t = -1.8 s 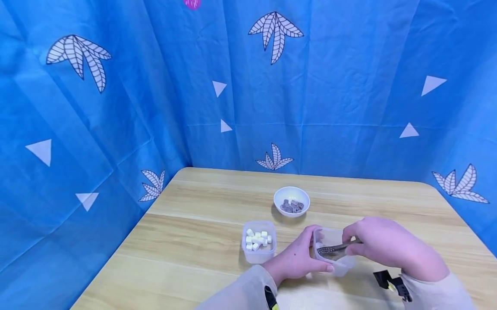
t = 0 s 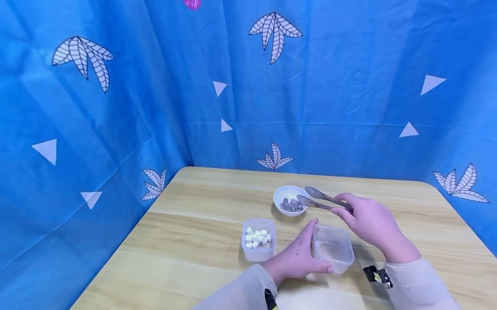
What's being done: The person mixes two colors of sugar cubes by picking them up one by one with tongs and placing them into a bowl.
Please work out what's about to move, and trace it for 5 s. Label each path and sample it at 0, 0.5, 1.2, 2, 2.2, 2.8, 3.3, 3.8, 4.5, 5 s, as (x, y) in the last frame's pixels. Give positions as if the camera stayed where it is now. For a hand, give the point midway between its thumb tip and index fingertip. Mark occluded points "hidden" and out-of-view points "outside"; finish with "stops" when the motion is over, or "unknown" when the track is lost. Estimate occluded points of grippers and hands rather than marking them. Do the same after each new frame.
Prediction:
metal tongs: (325, 201) (320, 202) (273, 227) (274, 216) (285, 204) (300, 202) (301, 199) (269, 230) (264, 230) (265, 223)
left hand: (324, 242) (291, 237) (250, 235) stops
right hand: (333, 206) (328, 206) (279, 229) (280, 219) (293, 209) (308, 206) (307, 203) (276, 228) (270, 234) (272, 223)

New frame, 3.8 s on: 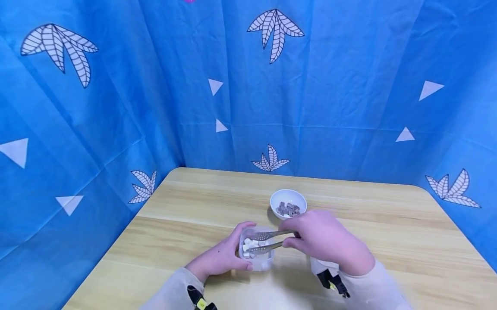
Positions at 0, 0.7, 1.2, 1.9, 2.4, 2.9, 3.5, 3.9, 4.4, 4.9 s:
metal tongs: (270, 241) (264, 241) (266, 233) (304, 206) (305, 208) (277, 235) (265, 243) (266, 236) (287, 214) (299, 208)
white sugar cube: hidden hidden (250, 235) hidden hidden (293, 214) stops
right hand: (278, 240) (271, 245) (274, 233) (312, 209) (312, 211) (287, 233) (273, 247) (275, 242) (294, 219) (304, 213)

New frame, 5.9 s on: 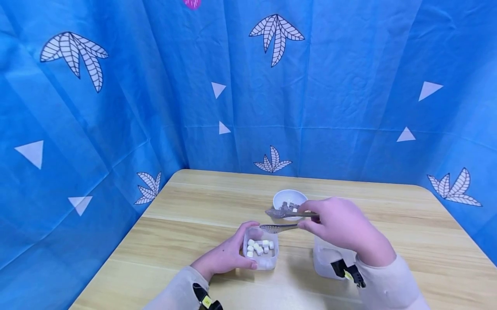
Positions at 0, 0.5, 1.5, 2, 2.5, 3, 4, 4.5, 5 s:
metal tongs: (288, 220) (272, 234) (301, 204) (312, 199) (297, 204) (273, 240) (270, 247) (266, 243) (276, 221)
right hand: (295, 221) (280, 234) (308, 208) (319, 203) (305, 207) (280, 240) (277, 248) (272, 244) (285, 221)

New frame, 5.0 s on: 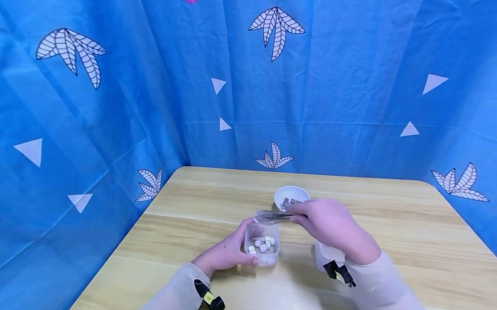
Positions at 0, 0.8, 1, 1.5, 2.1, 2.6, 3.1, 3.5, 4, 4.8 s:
metal tongs: (276, 217) (310, 198) (305, 205) (307, 203) (300, 206) (289, 219) (275, 235) (269, 237) (268, 236) (286, 209)
white sugar cube: (261, 216) (275, 208) (278, 207) (286, 202) stops
right hand: (285, 217) (319, 200) (314, 205) (314, 205) (308, 207) (296, 219) (282, 234) (275, 242) (273, 241) (295, 211)

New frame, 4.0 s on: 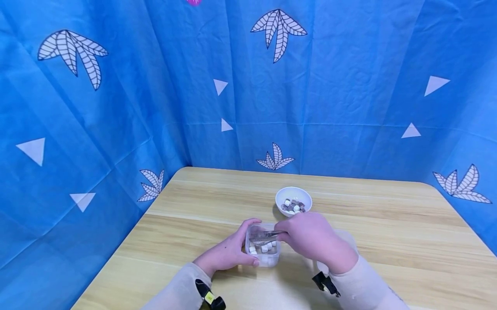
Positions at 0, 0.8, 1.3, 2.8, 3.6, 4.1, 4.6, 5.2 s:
metal tongs: (269, 236) (287, 209) (301, 203) (272, 234) (268, 242) (270, 237) (269, 237) (296, 205)
right hand: (275, 241) (296, 211) (307, 206) (279, 238) (277, 245) (277, 239) (276, 242) (303, 209)

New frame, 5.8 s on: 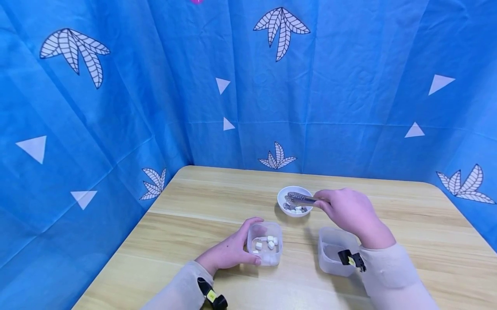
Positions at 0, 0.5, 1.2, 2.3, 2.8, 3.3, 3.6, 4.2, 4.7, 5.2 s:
metal tongs: (305, 201) (296, 208) (281, 230) (270, 231) (270, 233) (270, 236) (270, 235) (269, 240) (277, 222) (307, 201)
right hand: (313, 204) (302, 210) (288, 230) (278, 236) (277, 239) (276, 241) (277, 241) (275, 246) (285, 225) (314, 204)

